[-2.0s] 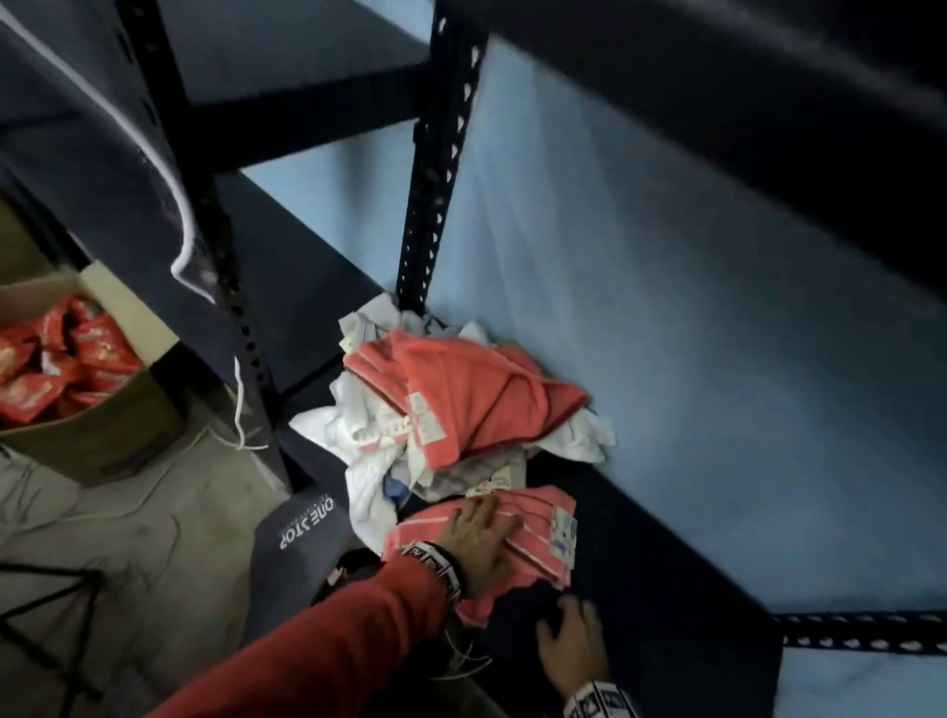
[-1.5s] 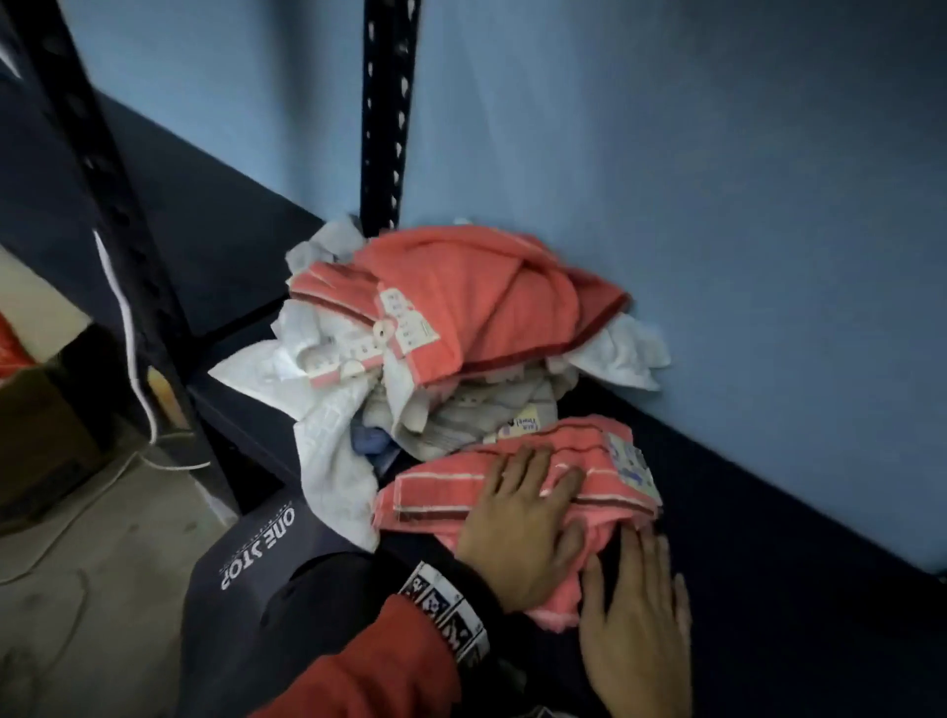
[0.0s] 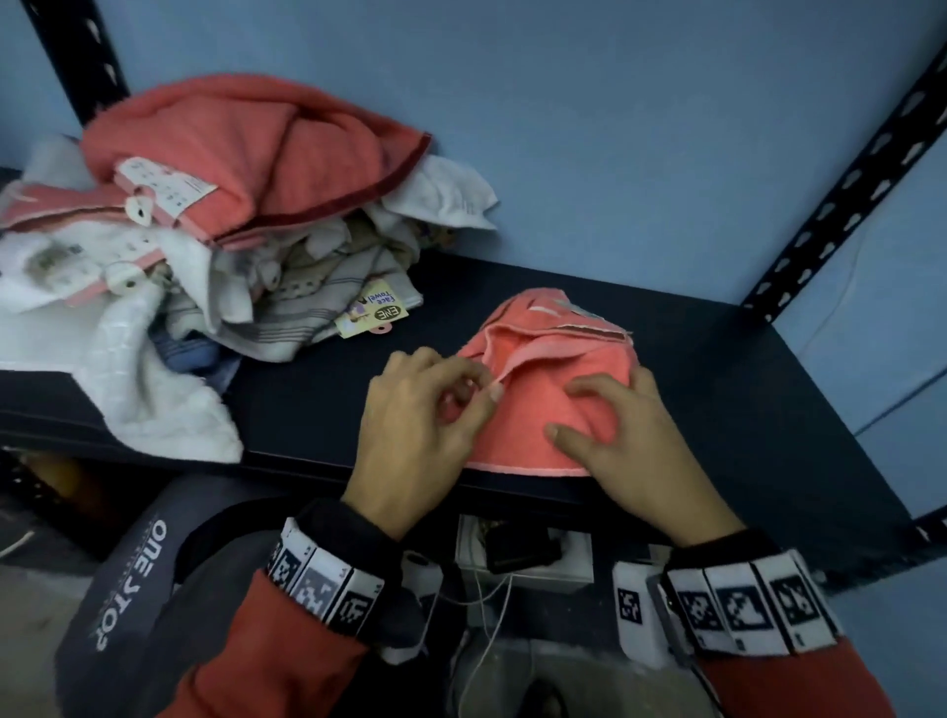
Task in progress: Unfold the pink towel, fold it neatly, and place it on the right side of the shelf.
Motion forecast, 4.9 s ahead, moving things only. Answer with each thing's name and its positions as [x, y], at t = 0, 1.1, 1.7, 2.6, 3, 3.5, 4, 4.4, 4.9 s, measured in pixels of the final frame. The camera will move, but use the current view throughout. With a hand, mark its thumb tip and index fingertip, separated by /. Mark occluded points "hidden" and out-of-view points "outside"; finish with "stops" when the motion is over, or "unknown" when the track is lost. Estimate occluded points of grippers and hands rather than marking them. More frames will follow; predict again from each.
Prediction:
pink striped face towel: [545, 382] [575, 395] [576, 381] [598, 365] [607, 394] [631, 350] [631, 398] [589, 393] [664, 336]
left hand: [504, 390]/[496, 393] [518, 382]/[521, 379] [499, 336]/[505, 334] [565, 262]/[553, 286] [643, 375]/[634, 303] [486, 301]/[491, 321] [577, 346]/[590, 328] [588, 307]/[589, 321] [551, 313]/[518, 356]
right hand: [546, 432]/[556, 389] [571, 398]/[589, 340] [628, 195]/[641, 226] [667, 260]/[674, 264] [641, 263]/[638, 280] [886, 186]/[857, 195] [700, 259]/[692, 285] [589, 339]/[575, 288] [748, 254]/[752, 238]

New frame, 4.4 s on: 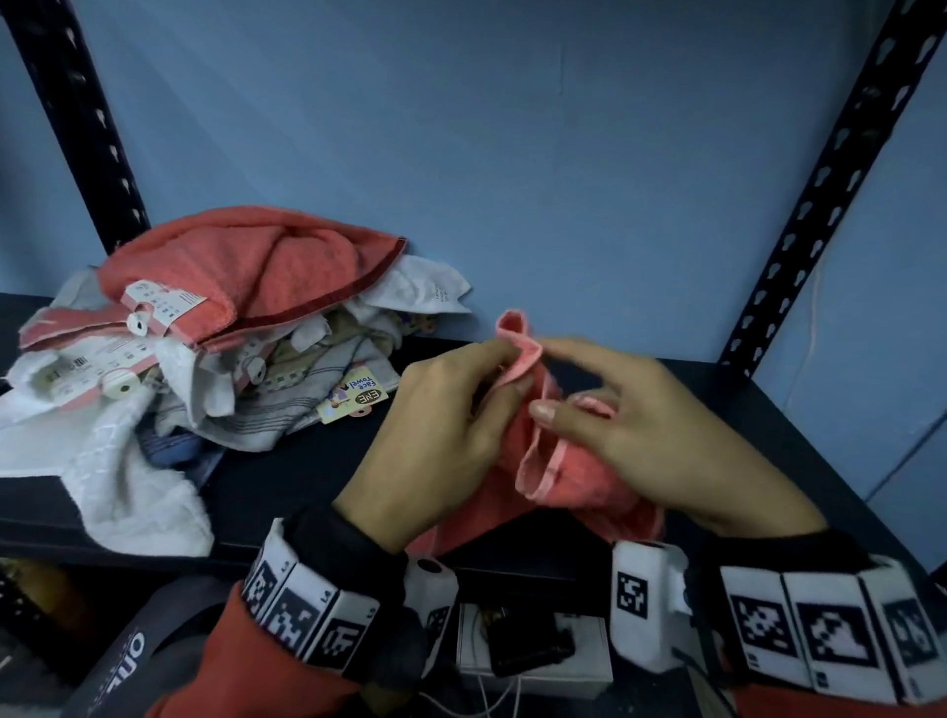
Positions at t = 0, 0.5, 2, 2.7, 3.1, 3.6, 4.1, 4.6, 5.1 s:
pink striped face towel: [540, 459] [609, 398] [527, 417] [537, 435] [540, 444] [595, 409] [548, 463] [604, 407] [522, 456]
left hand: [528, 376]/[531, 389] [501, 384]/[473, 428] [486, 361]/[465, 353] [513, 352]/[510, 356] [517, 347]/[524, 356] [412, 428]/[391, 446] [563, 372]/[550, 359] [433, 414]/[376, 447] [531, 372]/[534, 318]
right hand: [535, 406]/[517, 360] [676, 317]/[673, 303] [536, 375]/[516, 377] [543, 352]/[522, 343] [528, 351]/[521, 342] [776, 261]/[785, 256] [550, 335]/[541, 337] [764, 249]/[774, 246] [522, 337]/[541, 337]

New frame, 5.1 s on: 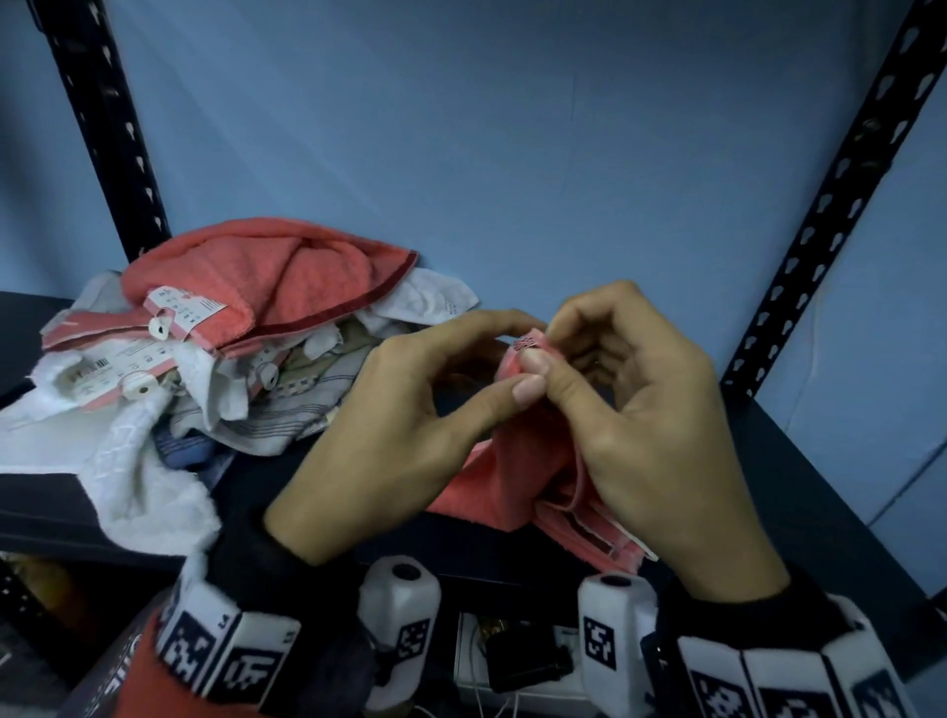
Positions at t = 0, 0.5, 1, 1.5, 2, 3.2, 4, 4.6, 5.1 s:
pink striped face towel: [530, 466] [475, 434] [476, 440] [527, 500] [605, 454] [539, 504] [514, 512] [495, 500] [457, 438]
left hand: [540, 386]/[544, 335] [394, 293]/[389, 280] [348, 281]/[345, 269] [563, 386]/[528, 360] [473, 422]/[428, 455] [491, 429]/[482, 456] [499, 436]/[492, 377] [484, 408]/[486, 380] [384, 321]/[376, 317]
right hand: [533, 352]/[551, 353] [548, 415]/[535, 422] [623, 444]/[598, 446] [538, 391]/[531, 389] [753, 291]/[743, 315] [565, 409]/[568, 409] [514, 428]/[504, 393] [480, 424]/[484, 410] [491, 475]/[510, 512]

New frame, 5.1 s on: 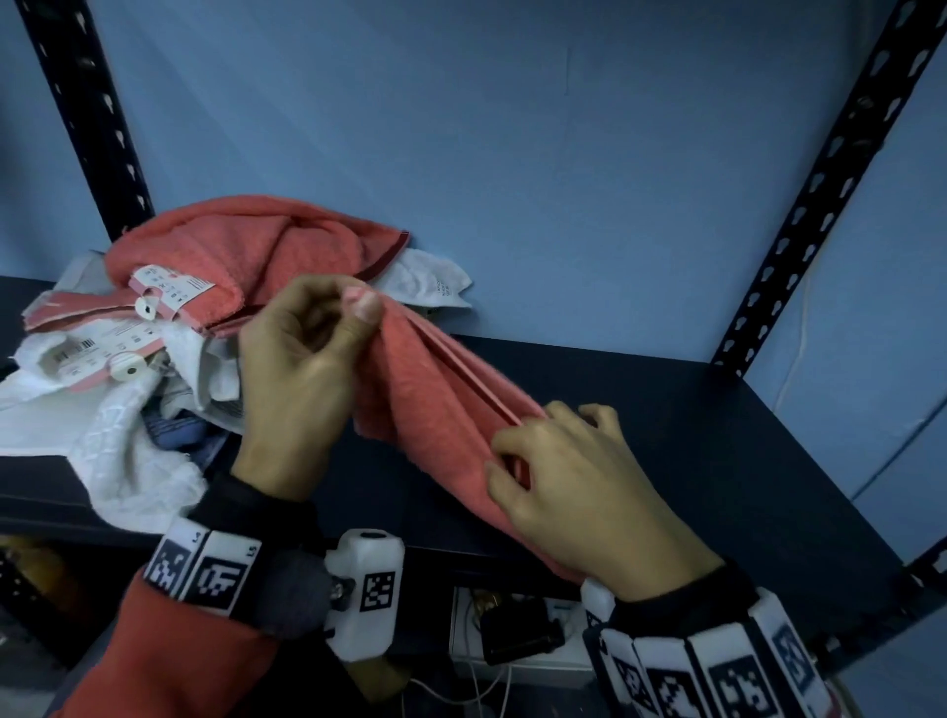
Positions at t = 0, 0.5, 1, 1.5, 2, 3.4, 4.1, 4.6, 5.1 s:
pink striped face towel: [451, 415] [447, 429] [519, 488] [514, 473] [507, 461] [521, 462] [561, 437] stops
left hand: [376, 297]/[368, 293] [247, 282]/[253, 290] [417, 460]/[434, 437] [381, 431]/[390, 410] [600, 486]/[565, 426] [436, 448]/[404, 452] [503, 463]/[495, 469] [495, 471]/[493, 469] [496, 467]/[468, 496]
right hand: [485, 451]/[504, 487] [599, 411]/[594, 392] [654, 447]/[646, 400] [625, 479]/[618, 427] [649, 469]/[632, 429] [612, 461]/[647, 414] [579, 548]/[577, 486] [613, 524]/[609, 521] [607, 548]/[611, 542]

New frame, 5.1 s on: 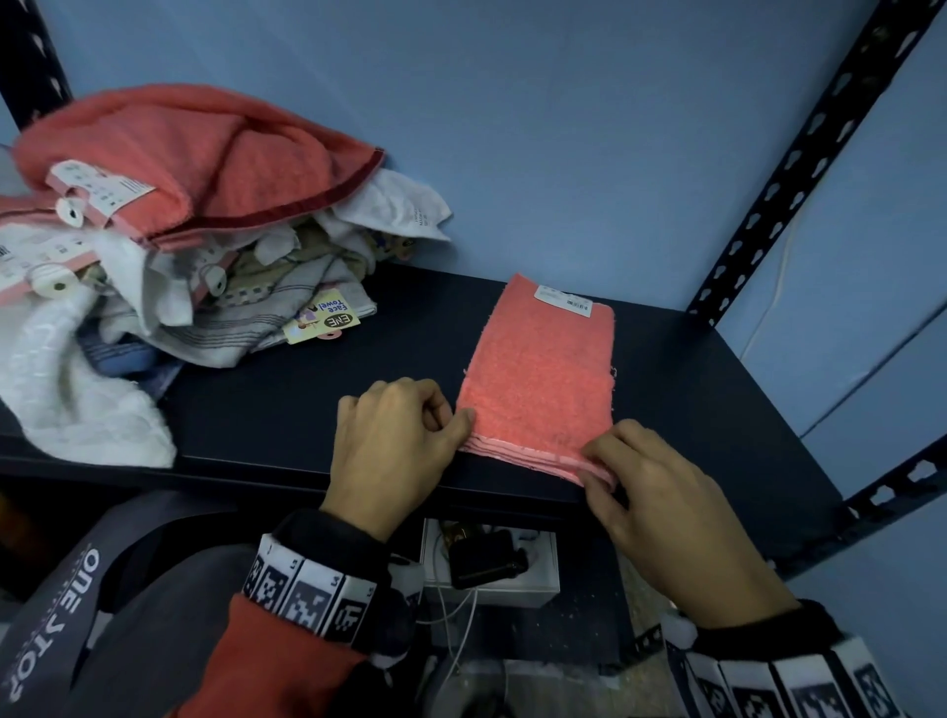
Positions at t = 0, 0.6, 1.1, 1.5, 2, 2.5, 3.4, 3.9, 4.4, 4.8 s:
pink striped face towel: [540, 378] [544, 377] [553, 381] [538, 390] [528, 372] [517, 379] [513, 435] [516, 412] [514, 408] [508, 421]
left hand: [475, 403]/[446, 431] [489, 422]/[470, 431] [528, 498]/[493, 465] [517, 507]/[499, 488] [486, 419]/[494, 403] [455, 385]/[469, 371] [455, 404]/[466, 378] [464, 359]/[472, 324] [462, 355]/[467, 326] [469, 364]/[462, 344]
right hand: [582, 482]/[586, 477] [622, 484]/[610, 479] [658, 495]/[637, 477] [632, 459]/[623, 443] [619, 442]/[612, 418] [595, 434]/[583, 407] [589, 448]/[571, 424] [570, 407]/[566, 373] [559, 385]/[563, 362] [538, 382]/[549, 380]

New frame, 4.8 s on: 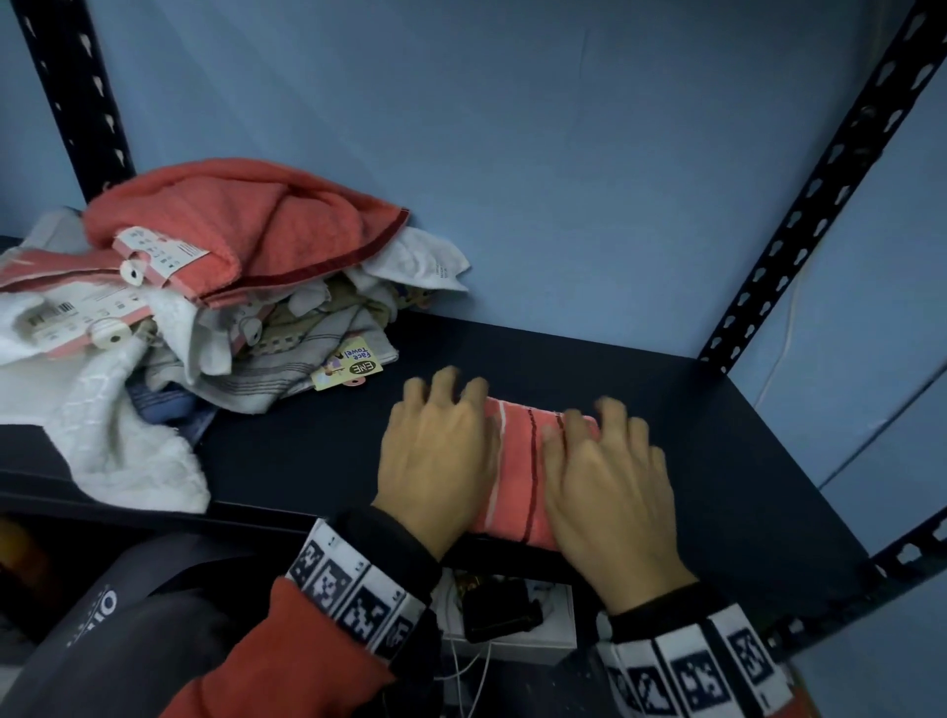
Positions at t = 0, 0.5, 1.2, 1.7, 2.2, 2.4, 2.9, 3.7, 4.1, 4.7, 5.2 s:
pink striped face towel: [527, 471] [534, 468] [533, 466] [567, 409] [538, 420] [535, 466] [507, 462] [505, 454] [635, 456] [667, 384] [684, 373]
left hand: [490, 414]/[481, 394] [511, 440]/[483, 385] [587, 514]/[560, 436] [551, 388]/[555, 407] [537, 370]/[484, 388] [507, 381]/[475, 411] [488, 414]/[461, 369] [466, 426]/[440, 388] [475, 436]/[445, 398] stops
right hand: [557, 433]/[566, 430] [567, 424]/[581, 397] [583, 445]/[579, 410] [598, 461]/[585, 414] [565, 395]/[563, 366] [573, 429]/[570, 424] [557, 430]/[563, 429] [513, 454]/[542, 409] [575, 466]/[590, 442] [661, 397]/[655, 369] [668, 381]/[681, 360]

